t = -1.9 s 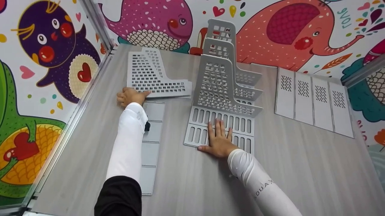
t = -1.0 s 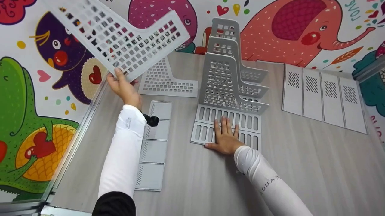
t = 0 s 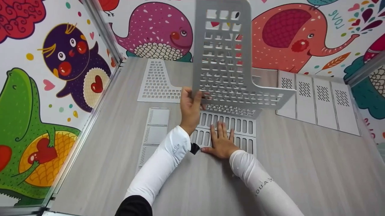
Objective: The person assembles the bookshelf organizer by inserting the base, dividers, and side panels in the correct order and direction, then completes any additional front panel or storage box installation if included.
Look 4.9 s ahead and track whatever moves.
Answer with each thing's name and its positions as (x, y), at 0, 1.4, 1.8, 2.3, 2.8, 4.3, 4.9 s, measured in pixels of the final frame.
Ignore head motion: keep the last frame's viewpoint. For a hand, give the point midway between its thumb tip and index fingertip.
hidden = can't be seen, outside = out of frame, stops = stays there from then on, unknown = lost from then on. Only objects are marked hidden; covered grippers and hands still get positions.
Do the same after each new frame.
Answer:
gray L-shaped perforated divider: (227, 69) (254, 83) (262, 87) (268, 107) (287, 121) (292, 125) (291, 123)
left hand: (198, 96) (222, 105) (223, 136) (220, 144) (220, 143) (220, 144) (194, 132)
right hand: (206, 139) (254, 102) (262, 106) (275, 124) (293, 135) (293, 139) (293, 140)

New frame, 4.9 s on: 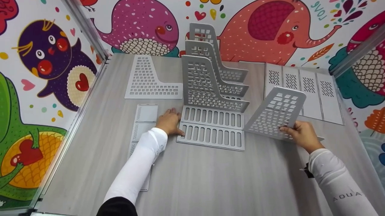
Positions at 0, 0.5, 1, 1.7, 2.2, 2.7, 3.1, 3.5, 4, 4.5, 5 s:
gray L-shaped perforated divider: (277, 115) (275, 113) (275, 116) (254, 113) (238, 110) (229, 108) (227, 107) (218, 107) (212, 106) (209, 106) (204, 105)
right hand: (279, 131) (279, 130) (279, 131) (260, 126) (244, 123) (236, 122) (233, 121) (226, 121) (221, 120) (218, 120) (214, 119)

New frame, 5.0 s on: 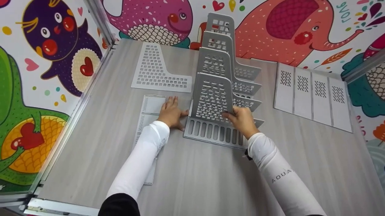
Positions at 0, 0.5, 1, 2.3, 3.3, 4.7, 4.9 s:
gray L-shaped perforated divider: (214, 101) (211, 100) (213, 98) (220, 85) stops
gray L-shaped perforated divider: (154, 72) (154, 72) (154, 72) (154, 72) (154, 72) (153, 65) (143, 43)
left hand: (187, 123) (187, 123) (187, 123) (187, 123) (177, 93) (133, 70) (129, 56)

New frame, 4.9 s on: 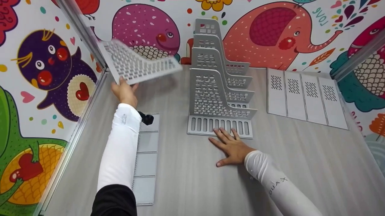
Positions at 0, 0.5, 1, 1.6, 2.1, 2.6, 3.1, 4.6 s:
gray L-shaped perforated divider: (134, 64) (163, 36) (214, 92) (239, 103) (266, 117) (287, 124) (290, 124) (273, 125)
left hand: (121, 78) (139, 65) (192, 114) (208, 123) (207, 139) (191, 132) (187, 134) (186, 134)

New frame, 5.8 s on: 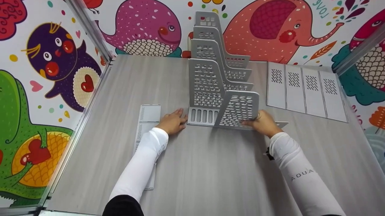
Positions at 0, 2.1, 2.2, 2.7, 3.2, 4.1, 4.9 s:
gray L-shaped perforated divider: (239, 111) hidden (276, 115) stops
slotted organizer base with dividers: (220, 85) (220, 85) (220, 85) (221, 85) (219, 85) (240, 88) (274, 92)
wide four-section vented panel: (303, 91) (303, 91) (303, 91) (303, 91) (301, 90) (341, 60) (360, 34)

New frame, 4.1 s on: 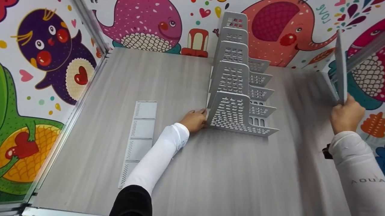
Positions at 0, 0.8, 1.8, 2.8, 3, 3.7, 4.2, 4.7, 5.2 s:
slotted organizer base with dividers: (240, 89) (273, 95) (277, 92) (281, 95) stops
wide four-section vented panel: (340, 67) (365, 42) (316, 27) (233, 46) (222, 51) (201, 74) (199, 82) (199, 85) (202, 85)
left hand: (207, 127) (237, 130) (237, 119) (224, 81) (209, 87) (194, 106) (191, 109) (192, 111) (190, 118)
right hand: (343, 98) (362, 77) (327, 68) (261, 82) (261, 98) (242, 166) stops

